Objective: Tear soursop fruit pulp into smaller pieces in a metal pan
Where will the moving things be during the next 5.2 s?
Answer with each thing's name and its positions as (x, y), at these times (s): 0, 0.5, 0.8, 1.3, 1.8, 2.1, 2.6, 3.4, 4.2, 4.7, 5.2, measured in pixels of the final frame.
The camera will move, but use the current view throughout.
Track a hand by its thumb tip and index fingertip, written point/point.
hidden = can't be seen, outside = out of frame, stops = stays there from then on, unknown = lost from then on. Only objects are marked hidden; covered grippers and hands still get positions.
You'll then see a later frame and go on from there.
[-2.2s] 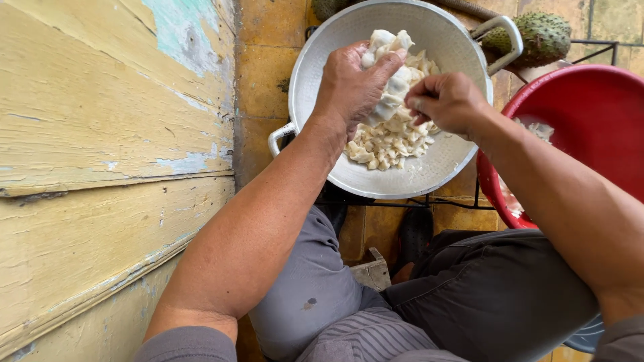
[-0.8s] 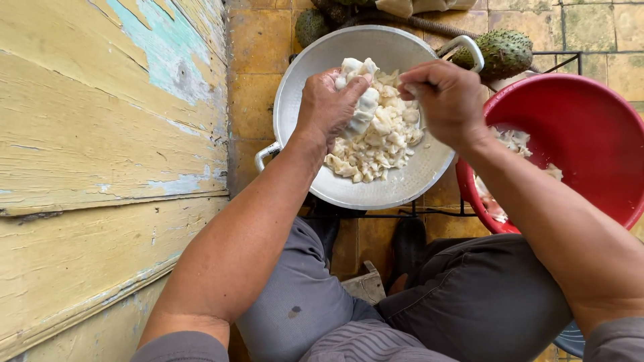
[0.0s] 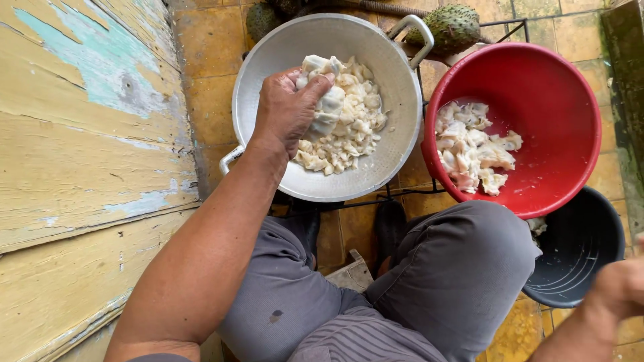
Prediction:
white soursop pulp chunk: (321, 95) (331, 98) (338, 102) (331, 105) (331, 107) (332, 106) (300, 96) (324, 133) (328, 131) (324, 123) (321, 111)
left hand: (330, 81)/(327, 79) (336, 87)/(337, 76) (344, 94)/(342, 86) (344, 91)/(342, 88) (338, 93)/(340, 89) (335, 92)/(336, 82) (306, 83)/(310, 86) (339, 114)/(344, 124) (335, 114)/(344, 118) (324, 98)/(334, 98) (314, 113)/(323, 84)
right hand: (639, 256)/(618, 247) (634, 197)/(631, 191) (412, 98)/(406, 82) (359, 87)/(356, 84) (359, 94)/(366, 93) (361, 91)/(369, 91) (368, 101)/(367, 96) (347, 109)/(345, 100) (354, 98)/(354, 99) (366, 86)/(372, 89) (370, 86)/(364, 88)

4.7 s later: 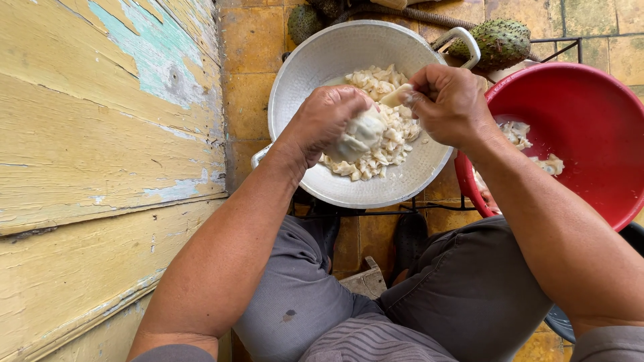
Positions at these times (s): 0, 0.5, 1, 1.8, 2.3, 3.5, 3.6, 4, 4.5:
white soursop pulp chunk: (359, 131) (356, 119) (358, 119) (354, 117) (349, 115) (358, 116) stops
left hand: (362, 107)/(371, 107) (350, 120)/(361, 92) (375, 119)/(374, 93) (369, 118)/(365, 94) (360, 115)/(355, 86) (356, 108)/(358, 80) (357, 110)/(360, 80) (356, 114)/(358, 81) (358, 106)/(357, 80)
right hand: (403, 97)/(409, 100) (408, 98)/(402, 99) (384, 122)/(383, 111) (385, 113)/(390, 120) (392, 124)/(402, 111) (392, 119)/(393, 109) (393, 115)/(393, 110) (389, 116)/(389, 112) (398, 101)/(397, 108)

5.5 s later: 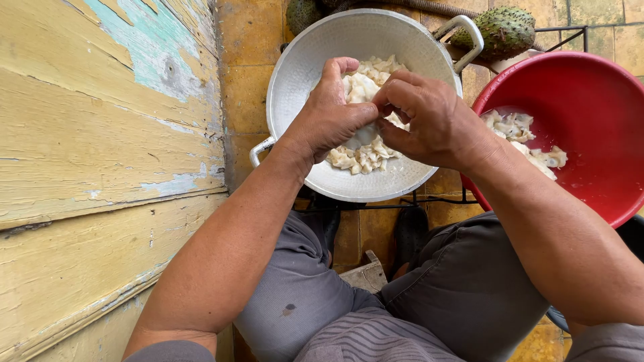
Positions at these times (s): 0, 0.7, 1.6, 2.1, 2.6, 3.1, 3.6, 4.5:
white soursop pulp chunk: (360, 105) (361, 102) (366, 100) (361, 104) (368, 113) (369, 113) (369, 111) (340, 98)
left hand: (374, 112)/(352, 63) (381, 114)/(355, 64) (367, 107)/(368, 87) (362, 104)/(364, 89) (376, 117)/(376, 114) (383, 117)/(384, 107) (379, 116)/(386, 102) (345, 92)/(344, 79)
right hand: (383, 125)/(384, 112) (388, 118)/(389, 112) (402, 102)/(406, 103) (402, 100)/(399, 98) (392, 113)/(391, 103) (393, 111)/(393, 109) (397, 107)/(398, 109) (380, 126)/(382, 128)

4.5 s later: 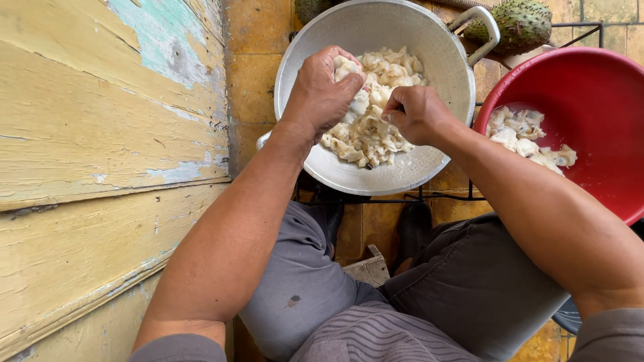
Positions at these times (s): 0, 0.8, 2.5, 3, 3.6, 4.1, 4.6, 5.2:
white soursop pulp chunk: (351, 86) (351, 85) (362, 96) (375, 100) (380, 99) (373, 106) (375, 122) (382, 96)
left hand: (356, 81)/(356, 67) (355, 80)/(354, 73) (364, 99)/(366, 76) (384, 119)/(387, 68) (384, 108)/(381, 64) (370, 98)/(371, 51) (384, 100)/(375, 44) (387, 100)/(385, 84)
right hand: (389, 118)/(391, 120) (375, 162)/(371, 164) outside/(631, 283) (633, 144)/(631, 137) (406, 108)/(407, 106) (431, 93)/(419, 91) (391, 107)/(390, 99) (411, 97)/(420, 98)

